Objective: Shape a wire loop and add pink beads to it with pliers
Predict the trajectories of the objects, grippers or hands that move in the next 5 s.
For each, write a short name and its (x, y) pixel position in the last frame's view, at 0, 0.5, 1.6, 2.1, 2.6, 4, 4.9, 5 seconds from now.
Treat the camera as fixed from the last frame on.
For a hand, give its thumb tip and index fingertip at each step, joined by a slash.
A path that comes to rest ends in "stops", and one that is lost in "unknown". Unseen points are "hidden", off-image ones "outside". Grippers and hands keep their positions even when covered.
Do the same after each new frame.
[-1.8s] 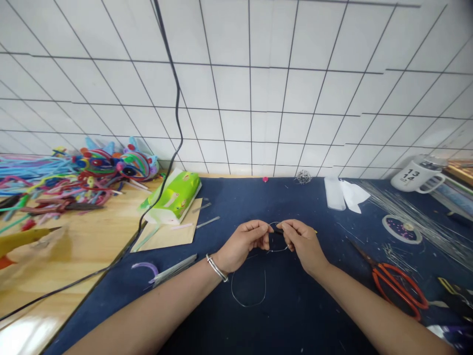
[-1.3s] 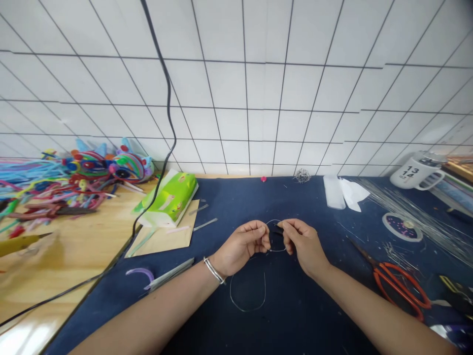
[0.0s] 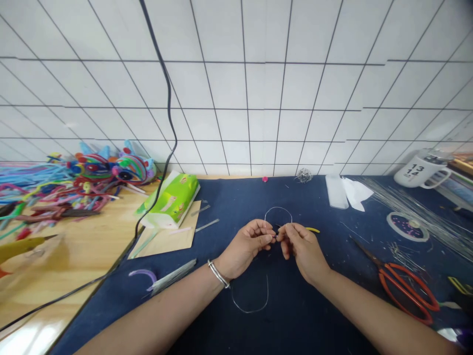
wire loop with pink beads: (278, 221) (279, 222) (273, 227) (273, 227) (273, 227) (255, 235) (235, 239) hidden
left hand: (273, 237)/(272, 228) (270, 233)/(271, 232) (261, 227)/(261, 232) (259, 224)/(260, 231) (264, 228)/(263, 221) (250, 238)/(259, 233) (232, 242)/(230, 239) unknown
right hand: (289, 226)/(282, 232) (289, 227)/(282, 235) (286, 230)/(279, 238) (286, 230)/(280, 239) (287, 230)/(280, 232) (276, 242)/(267, 235) (272, 248)/(263, 240) (273, 248)/(263, 241)

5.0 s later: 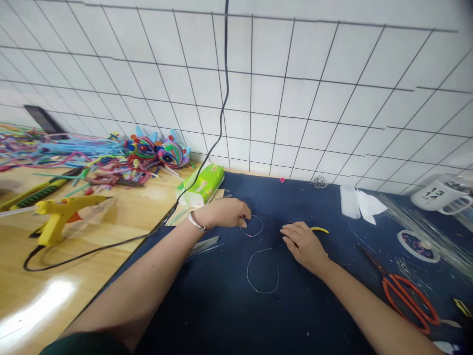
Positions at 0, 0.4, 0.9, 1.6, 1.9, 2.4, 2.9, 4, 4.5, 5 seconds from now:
plain curved silver wire: (262, 271) (262, 271) (262, 271) (265, 266) (270, 257) (266, 253) (267, 250) (268, 250) (275, 236) (262, 247)
yellow-handled pliers: (315, 235) (315, 235) (315, 235) (303, 234) (305, 232) (302, 252) (294, 245) stops
right hand: (287, 238)/(279, 231) (287, 238)/(278, 234) (286, 240)/(279, 236) (306, 237)/(307, 225) (307, 236)/(308, 236) (301, 237)/(290, 242) (294, 246)/(289, 238) (296, 247)/(291, 239) (301, 244)/(293, 229) (296, 244)/(292, 236)

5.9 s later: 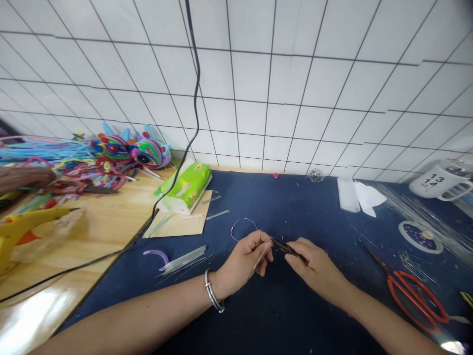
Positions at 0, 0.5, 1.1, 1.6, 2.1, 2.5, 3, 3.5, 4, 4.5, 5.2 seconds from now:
plain curved silver wire: (259, 258) (264, 261) (265, 260) (265, 266) (265, 264) (263, 260) (265, 259) (284, 274) (290, 291) (283, 289) (278, 277)
yellow-handled pliers: (290, 251) (292, 251) (293, 252) (293, 252) (293, 253) (293, 252) (293, 250) (306, 248) (322, 247) stops
left hand: (273, 242)/(272, 251) (271, 242)/(271, 250) (272, 243)/(272, 251) (271, 245)/(271, 253) (272, 245)/(272, 255) (273, 244)/(272, 254) (272, 243)/(272, 252) (272, 251)/(273, 257) (284, 263)/(283, 271) (281, 259)/(278, 267) (281, 254)/(277, 263)
right hand: (289, 255)/(291, 262) (290, 255)/(289, 262) (291, 256)/(286, 256) (292, 257)/(288, 262) (293, 257)/(287, 258) (292, 257)/(286, 255) (293, 253)/(288, 253) (291, 251)/(288, 248) (291, 254)/(294, 263) (291, 256)/(288, 263) (394, 215)/(380, 211)

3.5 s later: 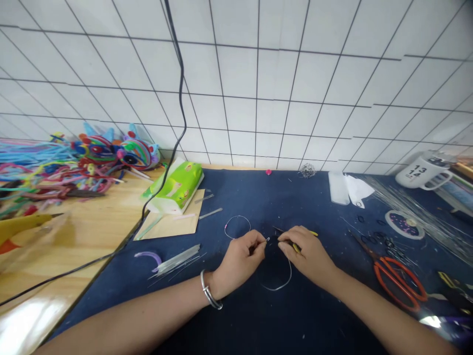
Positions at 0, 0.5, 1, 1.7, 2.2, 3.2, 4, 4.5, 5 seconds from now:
plain curved silver wire: (275, 266) (281, 281) (274, 280) (269, 269) (269, 273) stops
yellow-handled pliers: (294, 240) (307, 238) stops
left hand: (264, 245)/(265, 251) (275, 256)/(274, 263) (272, 253)/(270, 260) (272, 247)/(269, 257) (272, 249)/(269, 257) stops
right hand: (282, 244)/(279, 242) (281, 247)/(285, 255) (282, 249)/(279, 255) (377, 204)/(365, 202) unknown

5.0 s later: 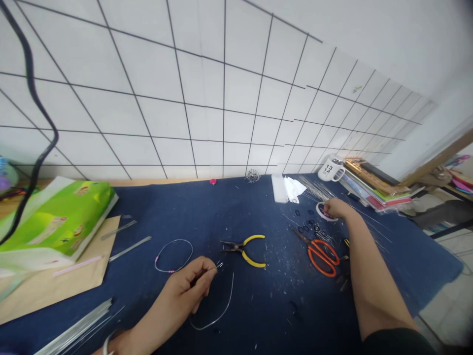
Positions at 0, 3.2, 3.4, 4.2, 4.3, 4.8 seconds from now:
small pink beads: hidden hidden (326, 211) (289, 199) (280, 201) (231, 235)
left hand: (218, 271)/(214, 279) (216, 271)/(214, 278) (217, 269)/(214, 278) (212, 271)/(212, 281) (211, 272)/(211, 281) (200, 273)/(203, 281)
right hand: (325, 210)/(325, 208) (322, 206)/(323, 203) (324, 203)/(324, 202) (296, 187)/(290, 186) (286, 188)/(280, 186) (236, 223)/(230, 223)

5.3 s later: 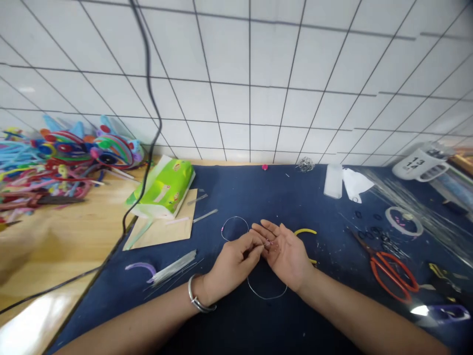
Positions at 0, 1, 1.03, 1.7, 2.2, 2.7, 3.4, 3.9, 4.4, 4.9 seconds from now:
plain curved silver wire: (268, 276) hidden hidden (259, 283) (253, 267) (251, 264) (269, 261) (275, 284) (271, 280) (271, 281)
small pink beads: (272, 245) (274, 244) (275, 244) (275, 243) (275, 242) (277, 242) (281, 241) (276, 249) stops
left hand: (261, 248)/(268, 250) (268, 282)/(282, 265) (270, 284)/(282, 265) (265, 260)/(274, 260) (256, 297)/(252, 292) (258, 298)/(255, 299) (260, 259)/(257, 264) (268, 255)/(268, 266) (261, 258)/(262, 259) (261, 257)/(262, 257)
right hand: (281, 225)/(268, 223) (286, 225)/(269, 227) (286, 226)/(269, 227) (287, 224)/(271, 226) (287, 223)/(270, 225) (288, 221)/(271, 224) (293, 219)/(274, 223) (290, 224)/(270, 229) (287, 224)/(266, 228) unknown

